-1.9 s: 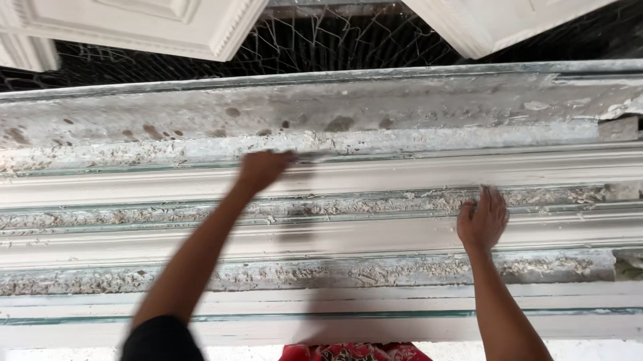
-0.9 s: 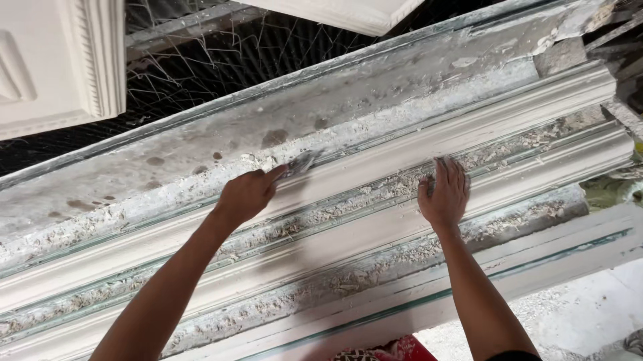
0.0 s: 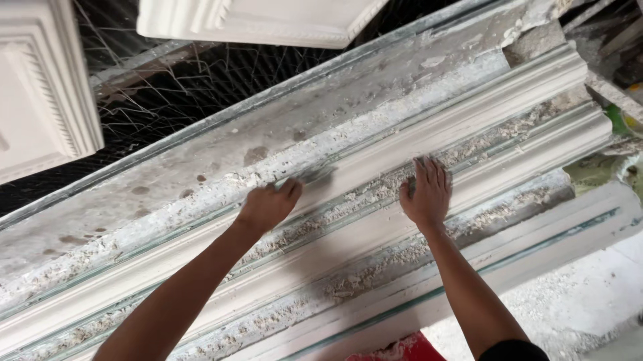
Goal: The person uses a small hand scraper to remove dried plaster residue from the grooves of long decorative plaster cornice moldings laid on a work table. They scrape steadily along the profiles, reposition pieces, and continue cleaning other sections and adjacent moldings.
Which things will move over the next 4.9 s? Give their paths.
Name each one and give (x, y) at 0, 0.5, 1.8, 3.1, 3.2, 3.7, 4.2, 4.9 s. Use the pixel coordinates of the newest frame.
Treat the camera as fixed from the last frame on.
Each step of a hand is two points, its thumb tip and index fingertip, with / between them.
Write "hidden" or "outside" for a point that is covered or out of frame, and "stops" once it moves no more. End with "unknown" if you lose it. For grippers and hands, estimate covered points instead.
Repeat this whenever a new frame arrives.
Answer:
small metal hand scraper with purple and yellow handle: (304, 179) (317, 169) (361, 136) hidden hidden (422, 111) stops
left hand: (289, 196)/(301, 178) (300, 182)/(312, 169) (359, 141)/(351, 131) (404, 106)/(406, 109) (408, 100)/(410, 101) (405, 116)/(404, 119) (423, 100)/(421, 104) (410, 120)/(418, 111)
right hand: (407, 181)/(417, 158) (404, 176)/(413, 154) (526, 121)/(530, 99) (526, 123)/(535, 101) (527, 122)/(535, 100) (531, 122)/(538, 100) (533, 127)/(540, 105) (533, 129)/(538, 107)

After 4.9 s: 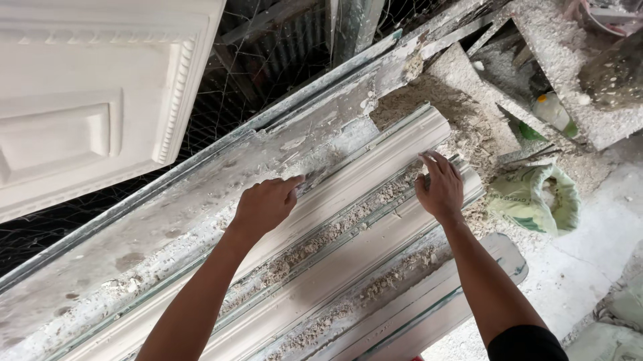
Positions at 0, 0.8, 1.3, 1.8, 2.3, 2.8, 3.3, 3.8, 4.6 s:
small metal hand scraper with purple and yellow handle: (306, 182) (326, 170) (344, 161) (334, 164) (332, 168) (342, 154) (416, 108) (244, 217) (407, 111)
left hand: (290, 194)/(300, 181) (307, 180)/(314, 167) (318, 184)/(328, 166) (317, 182)/(326, 168) (319, 179)/(331, 161) (332, 164)/(343, 148) (404, 118)/(399, 116) (248, 223)/(246, 209) (400, 126)/(394, 123)
right hand: (422, 177)/(423, 155) (422, 178)/(424, 156) (422, 179)/(422, 158) (421, 176)/(422, 155) (415, 179)/(419, 158) (407, 181)/(414, 159) (400, 178)/(409, 156) stops

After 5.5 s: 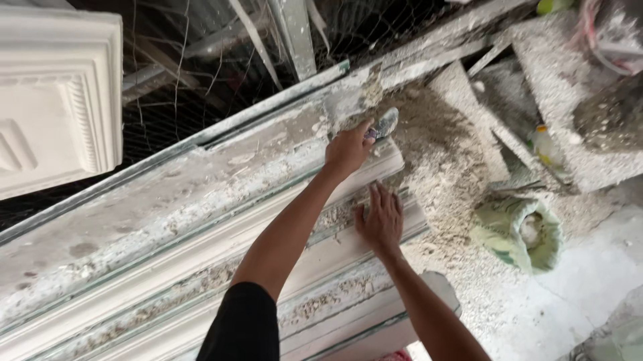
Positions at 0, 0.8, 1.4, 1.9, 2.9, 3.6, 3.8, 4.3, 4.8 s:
small metal hand scraper with purple and yellow handle: (380, 128) (305, 165) outside outside outside outside outside outside outside
left hand: (366, 140)/(368, 119) (291, 191)/(295, 180) outside outside outside outside outside outside outside
right hand: (361, 203)/(373, 183) (365, 197)/(368, 184) (347, 198)/(346, 185) outside outside outside outside outside outside

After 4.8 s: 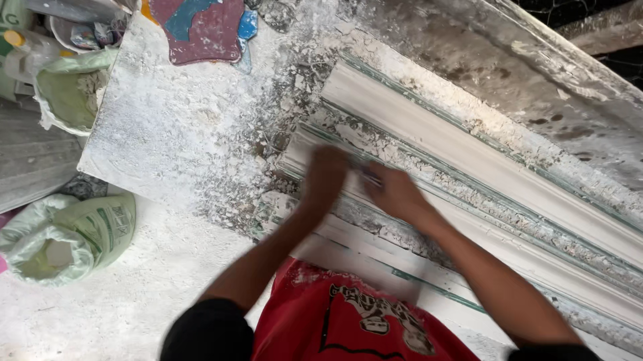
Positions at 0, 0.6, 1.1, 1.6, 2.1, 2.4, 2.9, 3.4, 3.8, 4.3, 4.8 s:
small metal hand scraper with purple and yellow handle: (364, 170) (360, 164) (341, 150) (321, 129) (335, 132) (384, 156) (353, 155) (396, 159) (402, 167) (399, 169) (431, 192)
left hand: (332, 166)/(333, 159) (331, 163)/(330, 152) (296, 151)/(293, 131) (316, 187)/(316, 165) (318, 187)/(317, 166) (317, 187)/(318, 166) (352, 172)/(354, 159) (385, 160)/(387, 154) (393, 170)/(407, 151) (382, 169)/(396, 164) (404, 190)/(431, 190)
right hand: (361, 180)/(359, 163) (360, 177)/(359, 162) (347, 166)/(343, 153) (333, 144)/(331, 149) (347, 148)/(345, 147) (385, 166)/(378, 158) (385, 214)/(384, 202) (487, 278)/(503, 271) (484, 273)/(507, 269) (481, 274)/(499, 268) (482, 274)/(500, 268)

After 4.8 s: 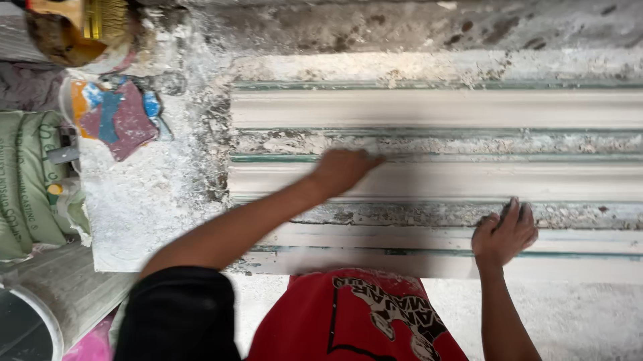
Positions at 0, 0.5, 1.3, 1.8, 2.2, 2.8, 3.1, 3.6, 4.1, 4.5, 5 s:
small metal hand scraper with purple and yellow handle: (382, 158) (427, 170) (459, 166) (432, 155) (291, 154) (484, 151) (394, 155) (433, 159) (524, 166) (404, 160) (416, 164)
left hand: (355, 169)/(381, 156) (384, 180)/(406, 170) (435, 172)/(437, 167) (406, 166)/(414, 156) (272, 168)/(279, 155) (460, 158)/(463, 150) (386, 165)/(388, 153) (410, 168)/(421, 158) (479, 174)/(510, 165) (384, 160)/(406, 152) (385, 172)/(416, 164)
right hand: (496, 214)/(515, 199) (494, 219)/(514, 203) (493, 218)/(514, 201) (493, 219)/(514, 201) (494, 217)/(515, 200) (498, 214)/(520, 194) (488, 217)/(512, 201) (510, 213)/(543, 202) (586, 211)/(609, 198) stops

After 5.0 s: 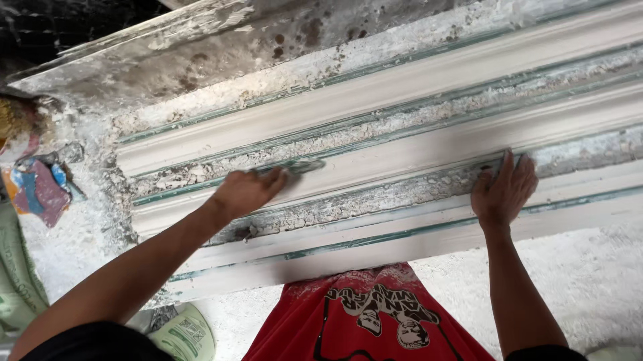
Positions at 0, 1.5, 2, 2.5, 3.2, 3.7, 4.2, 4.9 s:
small metal hand scraper with purple and yellow handle: (293, 168) (331, 153) (465, 119) (486, 107) (447, 136) (405, 143) (500, 115) (579, 94)
left hand: (265, 183)/(292, 168) (324, 168)/(330, 152) (440, 135)/(449, 117) (465, 125)/(465, 113) (408, 156)/(434, 137) (380, 157)/(404, 141) (470, 131)/(496, 117) (561, 107)/(585, 94)
right hand: (489, 172)/(511, 151) (492, 173)/(508, 156) (493, 168)/(512, 149) (470, 176)/(493, 160) outside outside outside outside

